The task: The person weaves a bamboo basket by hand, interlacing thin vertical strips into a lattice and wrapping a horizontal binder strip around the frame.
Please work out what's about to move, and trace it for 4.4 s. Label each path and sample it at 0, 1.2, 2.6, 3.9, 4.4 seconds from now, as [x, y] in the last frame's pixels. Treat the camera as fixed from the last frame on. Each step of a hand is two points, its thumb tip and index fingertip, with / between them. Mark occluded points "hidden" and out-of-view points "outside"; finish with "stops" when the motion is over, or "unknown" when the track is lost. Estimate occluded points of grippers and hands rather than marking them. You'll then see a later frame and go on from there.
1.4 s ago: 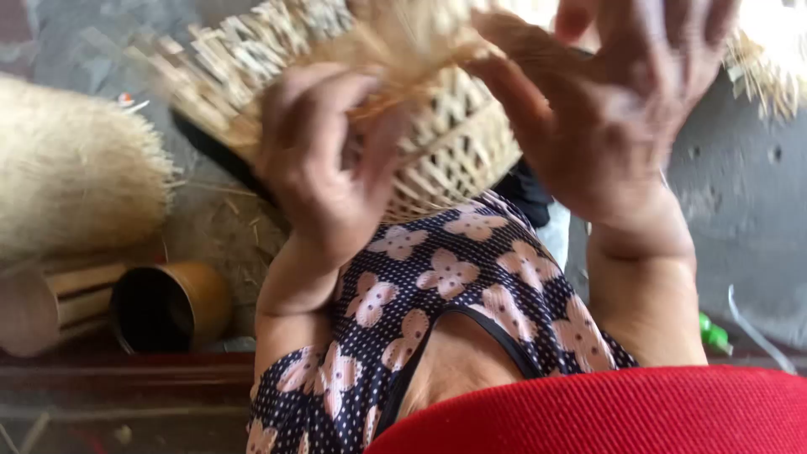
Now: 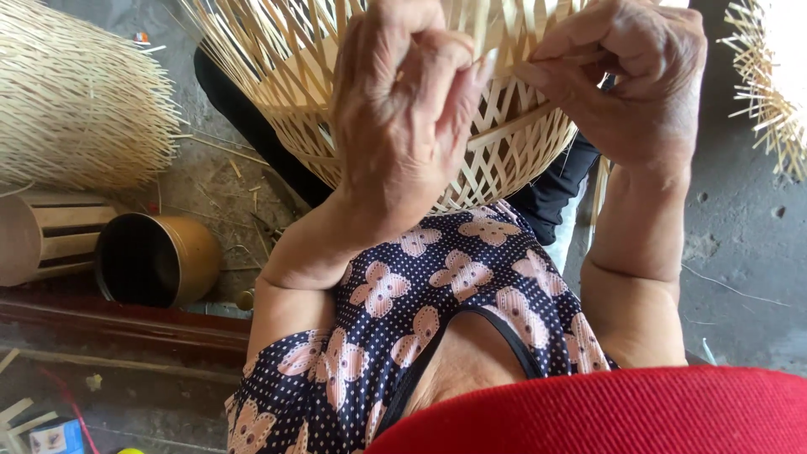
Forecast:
open-lattice bamboo basket with wooden disc: [422, 82] [384, 99] [424, 80] [420, 93] [424, 94]
long bamboo binder strip: [536, 69] hidden [551, 76] [554, 77] [593, 59]
left hand: [490, 39]/[456, 65] [382, 75]/[367, 82] [469, 83]/[443, 79] [479, 121]/[444, 96] [465, 187]/[425, 103]
right hand: [539, 72]/[558, 65] [514, 86]/[548, 83] [525, 81]/[548, 85] [542, 72]/[561, 67] [690, 54]/[680, 36]

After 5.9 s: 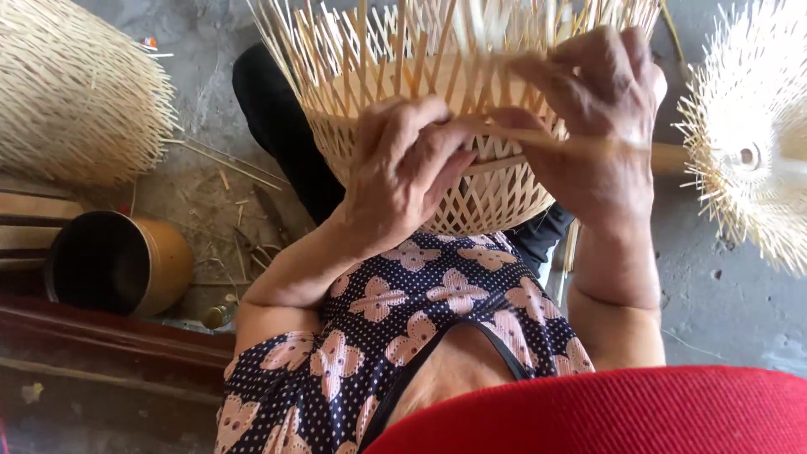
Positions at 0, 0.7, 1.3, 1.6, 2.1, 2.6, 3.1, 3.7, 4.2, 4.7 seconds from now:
open-lattice bamboo basket with wooden disc: [460, 101] [441, 106] [441, 105] [449, 106] [458, 99] [450, 108] [447, 107] [441, 106] [446, 99] [454, 104]
long bamboo binder strip: [580, 144] [590, 206] [528, 119] [537, 117] [553, 118] [643, 113] [612, 167] [606, 147] [613, 100] [566, 101]
left hand: [475, 147]/[461, 128] [477, 149]/[461, 139] [466, 129]/[462, 116] [461, 93]/[444, 105] [490, 140]/[477, 101] [499, 129]/[500, 103] [504, 134]/[497, 114] [512, 127]/[486, 111] [504, 127]/[506, 104] [514, 97]/[491, 99]
right hand: [498, 118]/[528, 81] [468, 125]/[490, 109] [524, 117]/[546, 107] [527, 113]/[546, 107] [532, 109]/[554, 107] [555, 103]/[582, 68] [511, 120]/[555, 96] [528, 97]/[546, 101] [553, 133]/[564, 125] [561, 98]/[578, 100]

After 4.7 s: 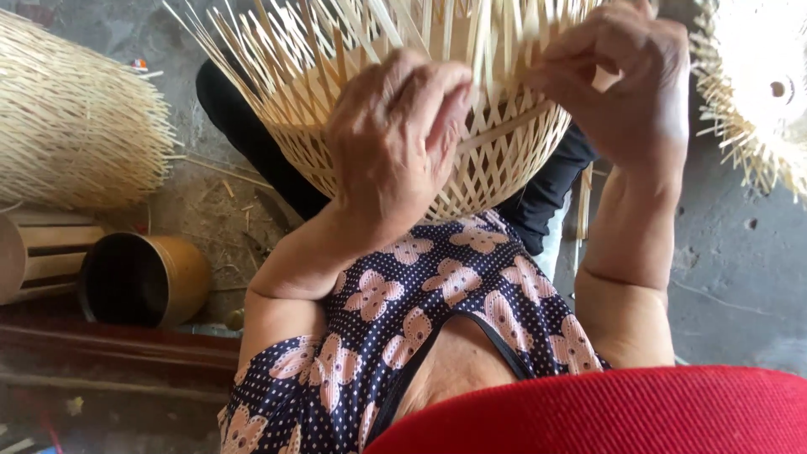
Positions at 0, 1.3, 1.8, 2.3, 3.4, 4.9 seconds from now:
open-lattice bamboo basket with wooden disc: [416, 95] [439, 101] [439, 95] [436, 105] [415, 102] [419, 98]
long bamboo binder strip: [542, 76] [553, 92] [556, 83] [552, 93] [531, 93] [526, 81]
left hand: [476, 83]/[450, 88] [367, 103]/[345, 86] unknown
right hand: [537, 73]/[556, 74] [559, 86]/[582, 79] [561, 82]/[591, 78] [550, 86]/[580, 83] [536, 84]/[569, 76] [530, 81]/[555, 72]

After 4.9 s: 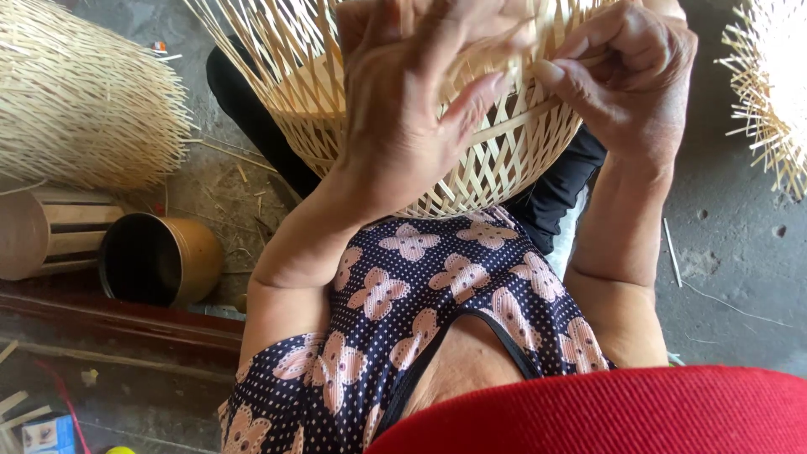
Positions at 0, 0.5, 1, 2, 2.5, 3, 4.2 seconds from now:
open-lattice bamboo basket with wooden disc: [429, 88] [417, 111] [417, 110] [401, 124] [390, 138] [374, 148] [399, 123]
long bamboo binder strip: [542, 72] [557, 77] [554, 65] [604, 123] [611, 183] [602, 233] [546, 96]
left hand: [497, 63]/outside [439, 100]/[444, 59] [263, 142]/[198, 95] [438, 149]/[425, 129] [458, 145]/[443, 141] [462, 154]/[437, 146] [457, 143]/[422, 105]
right hand: [547, 71]/[573, 63] [590, 68]/[610, 53] [626, 45]/[637, 9] [536, 98]/[569, 26] [467, 111]/[508, 95] [439, 118]/[463, 96] [552, 92]/[596, 72]

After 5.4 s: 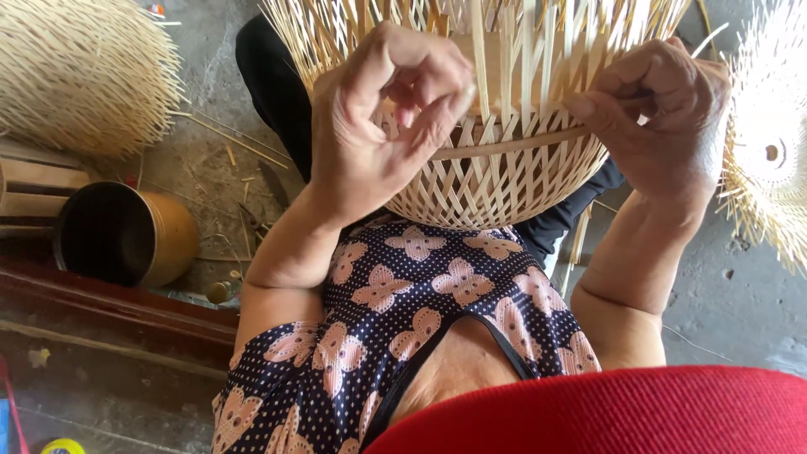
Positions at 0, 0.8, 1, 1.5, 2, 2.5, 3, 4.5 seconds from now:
open-lattice bamboo basket with wooden disc: [473, 95] [466, 97] [467, 97] [474, 95] [466, 93] [531, 99] [531, 99] [512, 141]
long bamboo binder strip: [574, 106] [573, 108] [567, 105] [566, 104] [578, 98] [679, 94] [679, 94] [677, 156]
left hand: [462, 79]/[445, 62] [501, 80]/[487, 56] [497, 59]/[483, 9] [517, 62]/[511, 18] [514, 92]/[509, 28] [383, 68]/[342, 7] [399, 68]/[382, 27] [298, 116]/[289, 92]
right hand: [578, 98]/[606, 101] [568, 101]/[600, 102] [565, 99]/[598, 104] [557, 102]/[590, 104] [553, 90]/[584, 102] [693, 143]/[688, 150] [638, 128]/[625, 141] [684, 139]/[689, 106]

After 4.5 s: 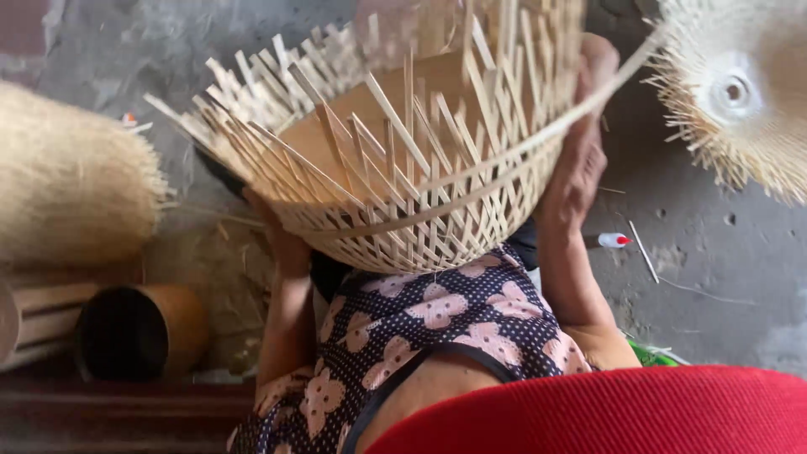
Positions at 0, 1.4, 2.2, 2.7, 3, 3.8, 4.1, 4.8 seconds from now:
open-lattice bamboo basket with wooden disc: [397, 158] [348, 169] [347, 161] [364, 145] [368, 142] [363, 152] [358, 145] [368, 143]
long bamboo binder strip: [561, 124] [570, 250] [495, 117] stops
left hand: [236, 175]/[221, 156] [433, 182]/[413, 175] [407, 153]/[404, 147] [406, 140]/[388, 148] [398, 122]/[378, 101] [416, 121]/[390, 105] [422, 108]/[391, 81] [453, 121]/[426, 103]
right hand: [571, 103]/[573, 70] [419, 161]/[440, 143] [477, 138]/[503, 116] [492, 109]/[516, 112] [488, 109]/[516, 106] [486, 107]/[517, 103] [480, 109]/[510, 106] [468, 111]/[500, 109]

